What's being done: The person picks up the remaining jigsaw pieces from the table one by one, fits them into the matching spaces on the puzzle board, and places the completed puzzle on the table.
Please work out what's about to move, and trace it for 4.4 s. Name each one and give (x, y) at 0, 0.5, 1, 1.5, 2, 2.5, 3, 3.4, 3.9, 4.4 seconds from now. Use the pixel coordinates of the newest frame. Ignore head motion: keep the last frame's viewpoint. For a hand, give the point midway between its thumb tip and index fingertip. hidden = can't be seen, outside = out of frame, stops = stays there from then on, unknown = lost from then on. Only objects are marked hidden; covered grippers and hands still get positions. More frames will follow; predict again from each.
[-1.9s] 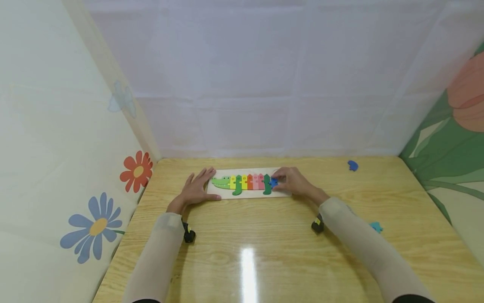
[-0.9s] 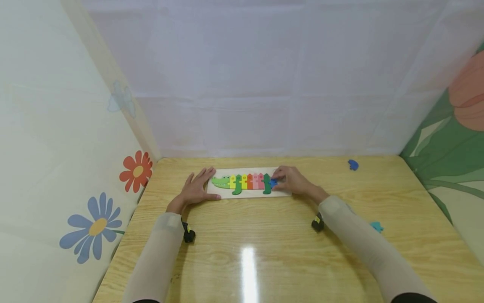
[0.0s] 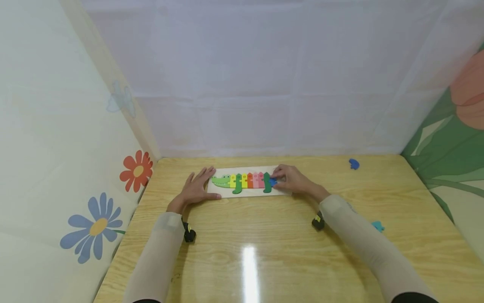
right hand: (263, 183) (263, 183) (268, 182) (276, 182) (286, 183) (298, 185) (313, 190) (324, 196) (339, 204) (353, 213)

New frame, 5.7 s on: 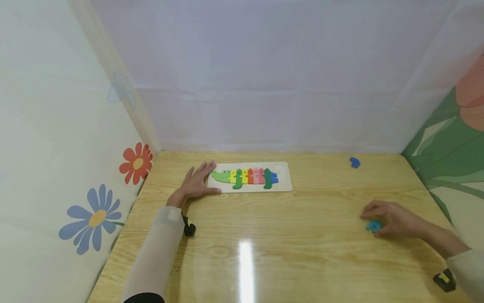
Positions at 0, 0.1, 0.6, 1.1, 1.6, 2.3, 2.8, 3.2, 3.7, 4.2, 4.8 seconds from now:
turquoise jigsaw piece: (374, 226) (373, 226) (367, 220) (360, 211) (353, 205) (350, 204) stops
right hand: (358, 227) (358, 227) (353, 223) (345, 215) (338, 207) stops

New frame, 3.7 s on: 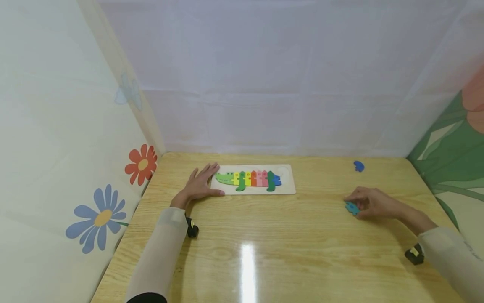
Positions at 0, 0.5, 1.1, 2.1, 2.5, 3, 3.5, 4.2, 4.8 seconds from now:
turquoise jigsaw piece: (352, 208) (352, 208) (352, 207) (346, 199) (343, 194) (336, 187) (332, 183) (323, 179) (316, 178)
right hand: (342, 209) (342, 209) (342, 208) (339, 201) (335, 196) (328, 190) (323, 184) (315, 181) (306, 180)

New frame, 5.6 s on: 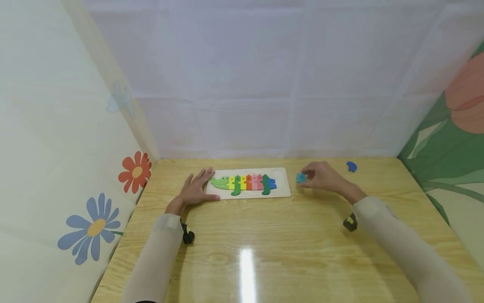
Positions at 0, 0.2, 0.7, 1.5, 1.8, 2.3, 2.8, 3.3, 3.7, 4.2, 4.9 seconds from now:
turquoise jigsaw piece: (301, 178) (298, 178) (293, 177) (285, 178) (283, 179) (281, 180) stops
right hand: (292, 180) (290, 180) (284, 180) (276, 181) (277, 184) (273, 185) (272, 186) (272, 186) (271, 185) (272, 183) (276, 180)

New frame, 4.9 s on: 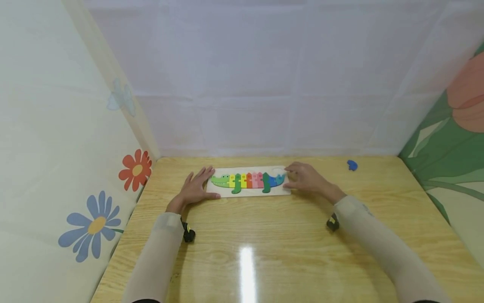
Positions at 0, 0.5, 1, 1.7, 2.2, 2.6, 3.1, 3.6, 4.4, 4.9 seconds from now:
right hand: (276, 178) (281, 178) (290, 177) (306, 174) (320, 170) (332, 168) (340, 167) stops

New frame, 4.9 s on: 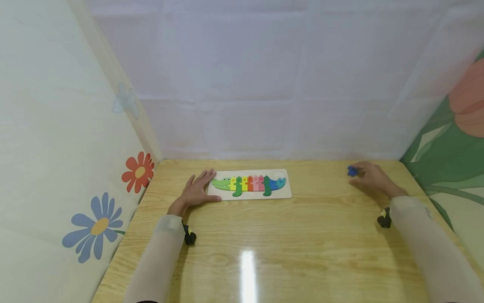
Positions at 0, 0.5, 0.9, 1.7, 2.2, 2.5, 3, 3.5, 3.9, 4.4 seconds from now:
dark blue curved tail-tip jigsaw piece: (352, 171) (352, 172) (352, 172) (352, 174) (352, 174) (352, 175) (350, 174) (344, 172) (339, 170) (334, 169)
right hand: (341, 174) (342, 173) (342, 173) (340, 174) (340, 175) (341, 175) (339, 175) (333, 174) (328, 172) (324, 170)

